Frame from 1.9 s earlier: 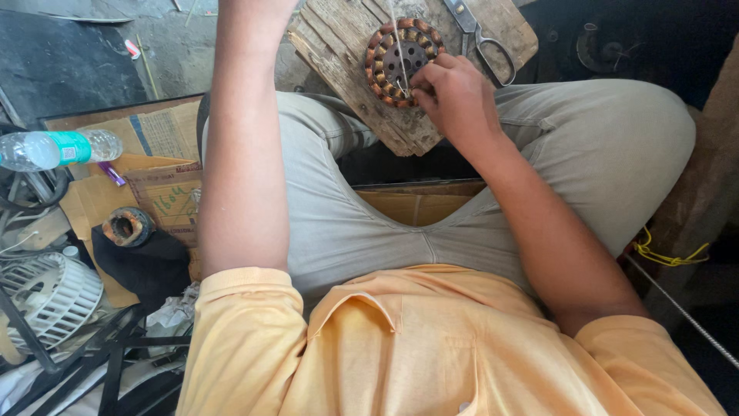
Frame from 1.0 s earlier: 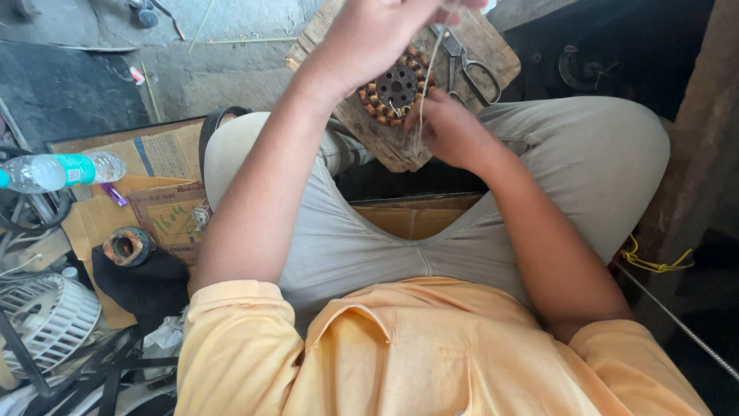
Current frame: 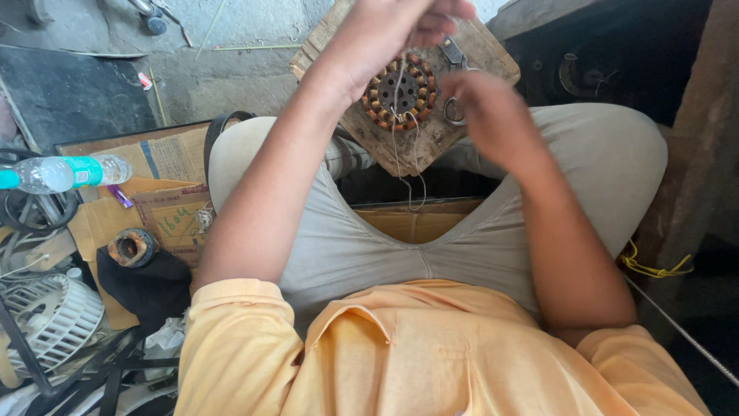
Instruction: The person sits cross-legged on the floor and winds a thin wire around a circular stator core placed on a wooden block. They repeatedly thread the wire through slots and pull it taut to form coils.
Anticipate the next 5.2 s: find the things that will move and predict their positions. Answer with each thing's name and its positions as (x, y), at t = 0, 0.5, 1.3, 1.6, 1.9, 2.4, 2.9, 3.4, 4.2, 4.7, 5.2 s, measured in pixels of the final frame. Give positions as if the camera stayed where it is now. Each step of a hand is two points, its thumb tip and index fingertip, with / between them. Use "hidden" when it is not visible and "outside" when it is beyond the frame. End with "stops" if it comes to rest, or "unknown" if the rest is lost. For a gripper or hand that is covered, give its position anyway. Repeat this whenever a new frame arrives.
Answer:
thin white string: (406, 133) (471, 142) (408, 143) (407, 143) (406, 143) (406, 144) (405, 146) (405, 144) (403, 149) (403, 124) (399, 111)
left hand: outside/(459, 10) (453, 214)/(450, 211) (381, 77)/(383, 81) (397, 86)/(399, 85) (400, 87)/(401, 88) (390, 104)/(395, 105) (386, 108)/(385, 102) (383, 110)/(385, 102) (386, 95)/(389, 88) unknown
right hand: (461, 102)/(441, 95) (503, 31)/(491, 20) (459, 67)/(457, 67) (443, 76)/(448, 71) (441, 97)/(447, 90) (447, 127)/(447, 119) (436, 133)/(435, 125) (430, 128)/(433, 118) (406, 134)/(416, 133) (419, 128)/(424, 122) (417, 124)/(426, 113)

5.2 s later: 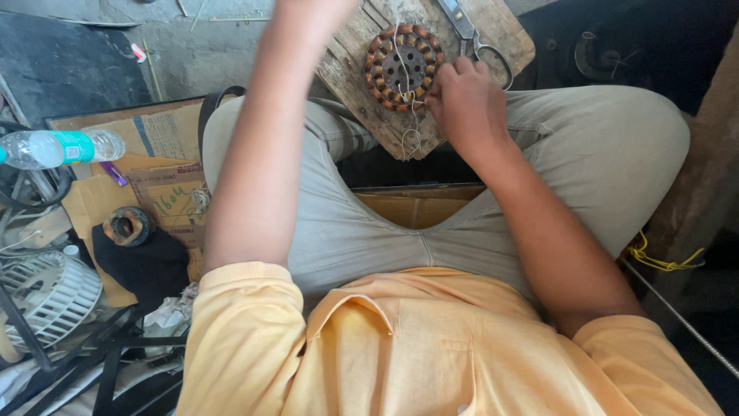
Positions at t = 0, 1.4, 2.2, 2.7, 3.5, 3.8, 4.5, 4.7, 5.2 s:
thin white string: (408, 88) (411, 87) (417, 66) (483, 49) (501, 100) (438, 164) (425, 111) (446, 149) (420, 113)
right hand: (426, 102)/(437, 90) (415, 72)/(419, 53) (427, 79)/(424, 88) (512, 86)/(495, 97) (575, 147)/(542, 166) (456, 214)/(460, 219) (429, 83)/(430, 94) (418, 87)/(407, 96) (445, 71)/(432, 72)

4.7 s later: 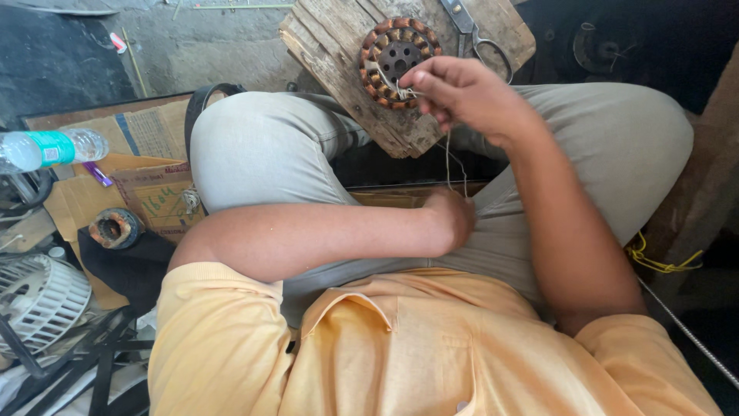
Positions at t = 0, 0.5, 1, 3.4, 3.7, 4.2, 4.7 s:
thin white string: (447, 144) (422, 108) (455, 53) (413, 99) (411, 95) (401, 76) (358, 60)
left hand: (446, 234)/(455, 223) (393, 91)/(399, 48) (410, 58)/(417, 57) (403, 18)/(414, 9) (405, 54)/(406, 52) (384, 64)/(386, 60) (403, 74)/(406, 64)
right hand: (420, 81)/(408, 90) (449, 64)/(435, 65) (498, 52)/(493, 48) (423, 101)/(431, 95) (418, 97)/(430, 94) (416, 118)/(424, 113) (424, 99)/(430, 100)

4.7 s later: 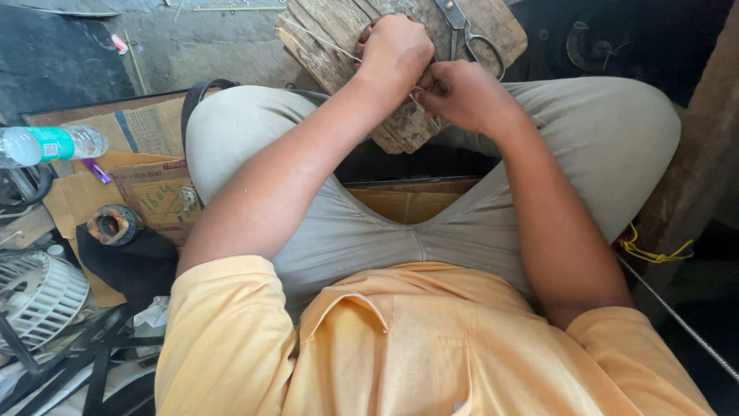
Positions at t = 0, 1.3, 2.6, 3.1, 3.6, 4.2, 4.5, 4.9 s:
thin white string: (352, 57) (386, 59) (384, 78) (421, 23) (428, 77) (497, 101) (464, 117) (493, 55)
left hand: (397, 70)/(400, 61) (355, 54)/(360, 47) (331, 66)/(344, 66) (392, 0)/outside outside (469, 182)/(489, 181) (435, 230)/(435, 220) (467, 21)/(450, 76)
right hand: (417, 95)/(424, 96) (417, 94)/(417, 91) (437, 90)/(427, 77) (402, 81)/(400, 64) (431, 164)/(412, 159) (515, 16)/(478, 7) (500, 11)/(471, 5) (506, 19)/(470, 20)

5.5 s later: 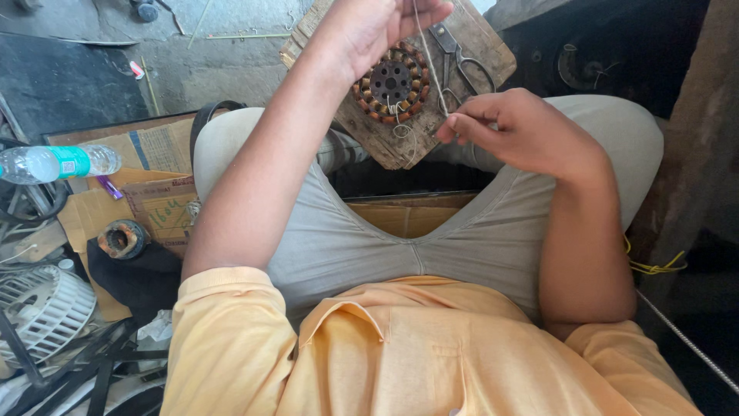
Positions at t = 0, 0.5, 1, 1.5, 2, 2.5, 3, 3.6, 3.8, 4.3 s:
thin white string: (434, 74) (449, 102) (466, 81) (469, 78) (467, 75) (466, 81) (465, 86) (455, 91) (449, 95) (444, 109)
left hand: outside (475, 11)/(511, 3) outside (469, 4)/(490, 3) outside (461, 1)/outside (453, 3)/outside outside (387, 37)/(379, 40) (406, 77)/(405, 72)
right hand: (453, 126)/(444, 133) (470, 44)/(475, 25) (489, 19)/(493, 13) (480, 30)/(487, 7) (479, 25)/(482, 9) (483, 23)/(488, 9) (478, 26)/(480, 12) (488, 29)/(489, 20) (452, 66)/(448, 61) (438, 85)/(436, 83)

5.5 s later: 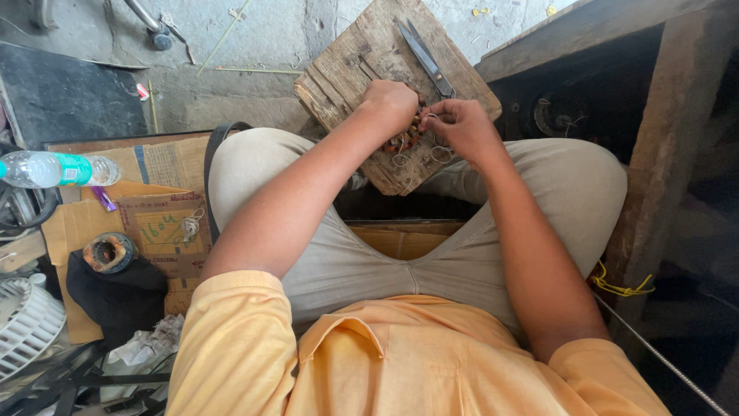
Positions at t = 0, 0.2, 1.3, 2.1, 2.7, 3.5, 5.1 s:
thin white string: (434, 149) (435, 148) (434, 149) (421, 143) (419, 144) (416, 144) (376, 120)
left hand: (395, 123)/(401, 114) (395, 131)/(399, 116) (394, 118)/(395, 110) (405, 113)/(405, 111) (408, 117)/(406, 117) (409, 116)/(400, 115) outside
right hand: (428, 120)/(424, 118) (428, 118)/(424, 115) (428, 117)/(427, 115) (423, 125)/(427, 118) (424, 128)/(429, 121) (427, 134)/(429, 126) (418, 150)/(416, 146)

